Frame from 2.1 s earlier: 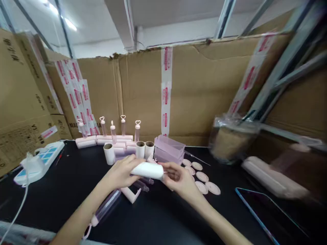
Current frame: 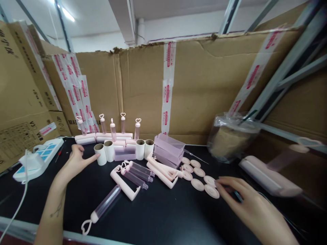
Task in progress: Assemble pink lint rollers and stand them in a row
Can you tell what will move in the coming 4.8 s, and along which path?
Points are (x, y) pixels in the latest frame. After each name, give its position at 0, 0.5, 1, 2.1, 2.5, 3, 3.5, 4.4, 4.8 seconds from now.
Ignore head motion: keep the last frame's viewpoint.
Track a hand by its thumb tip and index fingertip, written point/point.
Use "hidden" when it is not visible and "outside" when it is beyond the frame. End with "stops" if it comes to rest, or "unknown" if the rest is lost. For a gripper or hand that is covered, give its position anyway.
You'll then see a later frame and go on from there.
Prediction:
pink roller frame: (124, 185) (127, 188) (116, 172) (157, 190) (157, 195) stops
purple handle with heart loop: (106, 203) (106, 202) (101, 175) (137, 188) (137, 190) (138, 190) (139, 189) (138, 191) (139, 192)
slim screwdriver: (193, 155) (192, 154) hidden (187, 176) (184, 176) (179, 175) (184, 176) (181, 177) (178, 177)
left hand: (100, 157)/(88, 151) (117, 201)/(115, 183) (109, 180)/(112, 173) (152, 197)/(152, 191) (152, 201)/(150, 196) (152, 198)/(153, 197) (153, 198)/(157, 190) (154, 202)/(153, 195) (155, 201)/(153, 197)
right hand: (216, 184)/(215, 183) (190, 152)/(191, 150) unknown

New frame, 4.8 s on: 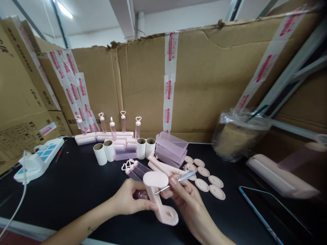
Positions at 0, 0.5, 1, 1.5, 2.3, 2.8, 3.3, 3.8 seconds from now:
pink roller frame: (158, 198) (151, 179) (168, 157) (163, 161) (168, 161) stops
purple handle with heart loop: (139, 195) (136, 186) (138, 192) (135, 193) (135, 193) (130, 192) stops
slim screwdriver: (180, 180) (162, 211) (178, 169) (168, 166) (196, 135) (204, 147) (214, 162) (214, 162)
left hand: (156, 205)/(154, 199) (152, 189)/(150, 181) (139, 194)/(142, 192) (136, 192)/(143, 189) (139, 195)/(144, 187) (141, 188)/(145, 182) (142, 184)/(144, 180) (141, 181)/(144, 177)
right hand: (171, 177)/(170, 180) (157, 198)/(154, 188) (183, 169)/(173, 160) (176, 166)/(169, 162) (184, 137)/(186, 139) unknown

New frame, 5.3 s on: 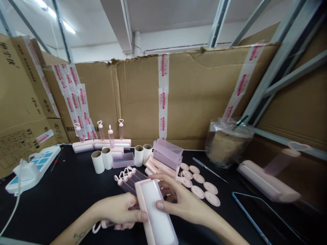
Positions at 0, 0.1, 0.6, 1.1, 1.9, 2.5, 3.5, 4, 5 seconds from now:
translucent purple roller cover: (162, 213) (162, 214) (197, 152) (178, 149) (180, 155) stops
white adhesive roll: (158, 212) (158, 213) (146, 188) (143, 180) (140, 171) (145, 188) (145, 197) (145, 196) (143, 186)
pink roller frame: (144, 213) (144, 214) (137, 195) (134, 189) (139, 183) (147, 202) (148, 213) (148, 210) (148, 204)
purple handle with heart loop: (115, 219) (116, 219) (112, 208) (112, 208) (139, 214) (150, 226) (148, 235) (148, 235) (149, 231)
pink round end cap: hidden hidden hidden hidden (160, 171) (164, 186) (165, 197) (163, 195) (161, 184)
left hand: (150, 217)/(146, 221) (149, 219)/(146, 223) (138, 193)/(133, 202) (137, 185)/(130, 196) (140, 183)/(152, 200) (140, 191)/(142, 179) (149, 203)/(150, 192) (148, 202)/(149, 188) (145, 192)/(144, 178)
right hand: (158, 204)/(151, 180) (157, 206)/(152, 182) (205, 150)/(208, 140) (183, 149)/(185, 147) (158, 178)/(157, 170) (164, 192)/(163, 182) (167, 200)/(167, 193) (165, 197)/(165, 191) (163, 188)/(163, 183)

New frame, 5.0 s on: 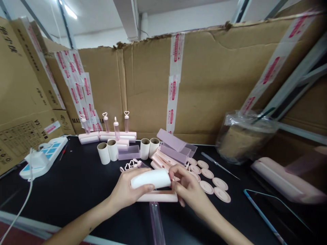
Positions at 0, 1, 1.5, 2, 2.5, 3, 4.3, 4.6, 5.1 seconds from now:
white adhesive roll: (151, 180) (118, 148) (139, 166) (147, 176) (151, 182) (155, 191) (141, 170) (146, 180) (126, 161)
pink roller frame: (156, 197) (161, 199) (169, 209) (176, 217) stops
purple handle with heart loop: (157, 224) (152, 224) (159, 228) (164, 232) stops
pink round end cap: (170, 178) (120, 130) (155, 160) (165, 173) (169, 182) (173, 192) hidden (197, 187) (197, 187)
pink round end cap: hidden hidden hidden hidden hidden hidden (158, 180) (165, 188) (199, 187)
left hand: (152, 186)/(152, 172) (111, 147)/(120, 145) (139, 170)/(139, 162) (149, 185)/(147, 168) (152, 194)/(152, 173) (155, 203)/(157, 181) (140, 170)/(144, 161) (147, 184)/(149, 168) (129, 166)/(128, 153)
right hand: (172, 183)/(172, 178) (179, 196)/(183, 201) unknown

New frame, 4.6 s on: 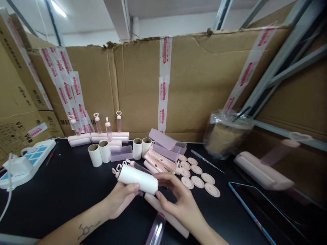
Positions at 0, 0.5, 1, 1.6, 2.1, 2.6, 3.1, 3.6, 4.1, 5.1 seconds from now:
slim screwdriver: (203, 159) (203, 159) (203, 159) (204, 159) (209, 149) (215, 138) (195, 169) (185, 181) (180, 180) (182, 181)
white adhesive roll: (138, 180) (118, 162) (92, 169) (96, 167) stops
pink roller frame: (166, 214) (166, 214) (166, 214) (166, 214) (173, 220) (171, 219) (153, 194) (155, 204) (154, 205) (153, 203)
purple handle with heart loop: (156, 230) (156, 230) (156, 230) (156, 230) (162, 234) (154, 217) (132, 193) (134, 201) (134, 201) (134, 196)
pink round end cap: (157, 186) (189, 183) (207, 193) stops
left hand: (139, 183)/(141, 167) (121, 167)/(120, 153) (93, 176)/(95, 164) (98, 194)/(87, 188) (163, 242)/(150, 214) (159, 227)/(157, 213) (146, 196)/(146, 191) (150, 208)/(149, 201) (150, 208)/(146, 204) (151, 206)/(148, 204)
right hand: (158, 190)/(156, 178) (193, 187)/(192, 184) (208, 199)/(208, 196) (210, 163)/(211, 165) unknown

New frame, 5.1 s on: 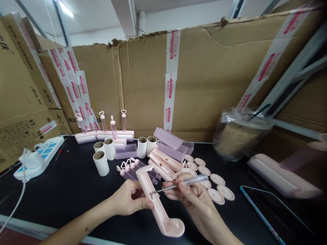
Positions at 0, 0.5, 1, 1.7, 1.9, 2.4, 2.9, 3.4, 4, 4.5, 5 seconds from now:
slim screwdriver: (187, 182) (183, 184) (221, 180) (165, 173) (155, 175) (148, 170) (185, 162) (215, 156) (215, 158) (216, 161) hidden
pink roller frame: (156, 202) (157, 209) (153, 187) (156, 158) (149, 163) (146, 161) (151, 165) stops
purple handle with heart loop: (137, 195) (136, 198) (134, 187) (133, 197) (131, 196) (130, 192) (132, 192) (132, 192) hidden hidden hidden
pink lint roller with heart handle: (124, 129) (124, 129) (124, 129) (124, 129) (124, 129) (124, 129) (124, 129) (124, 129) (124, 129) (124, 128) (130, 109)
left hand: (154, 205)/(152, 203) (154, 212)/(154, 207) (151, 194)/(152, 187) (136, 202)/(140, 200) (134, 201)/(138, 200) (129, 198)/(138, 189) (134, 205)/(143, 195) (139, 186)/(143, 186) (140, 186)/(142, 185) (140, 182)/(140, 182) (139, 178)/(141, 174)
right hand: (179, 180)/(178, 181) (176, 183)/(176, 185) (195, 178)/(190, 175) (171, 167)/(163, 161) (162, 169)/(156, 165) (152, 169)/(151, 164) unknown

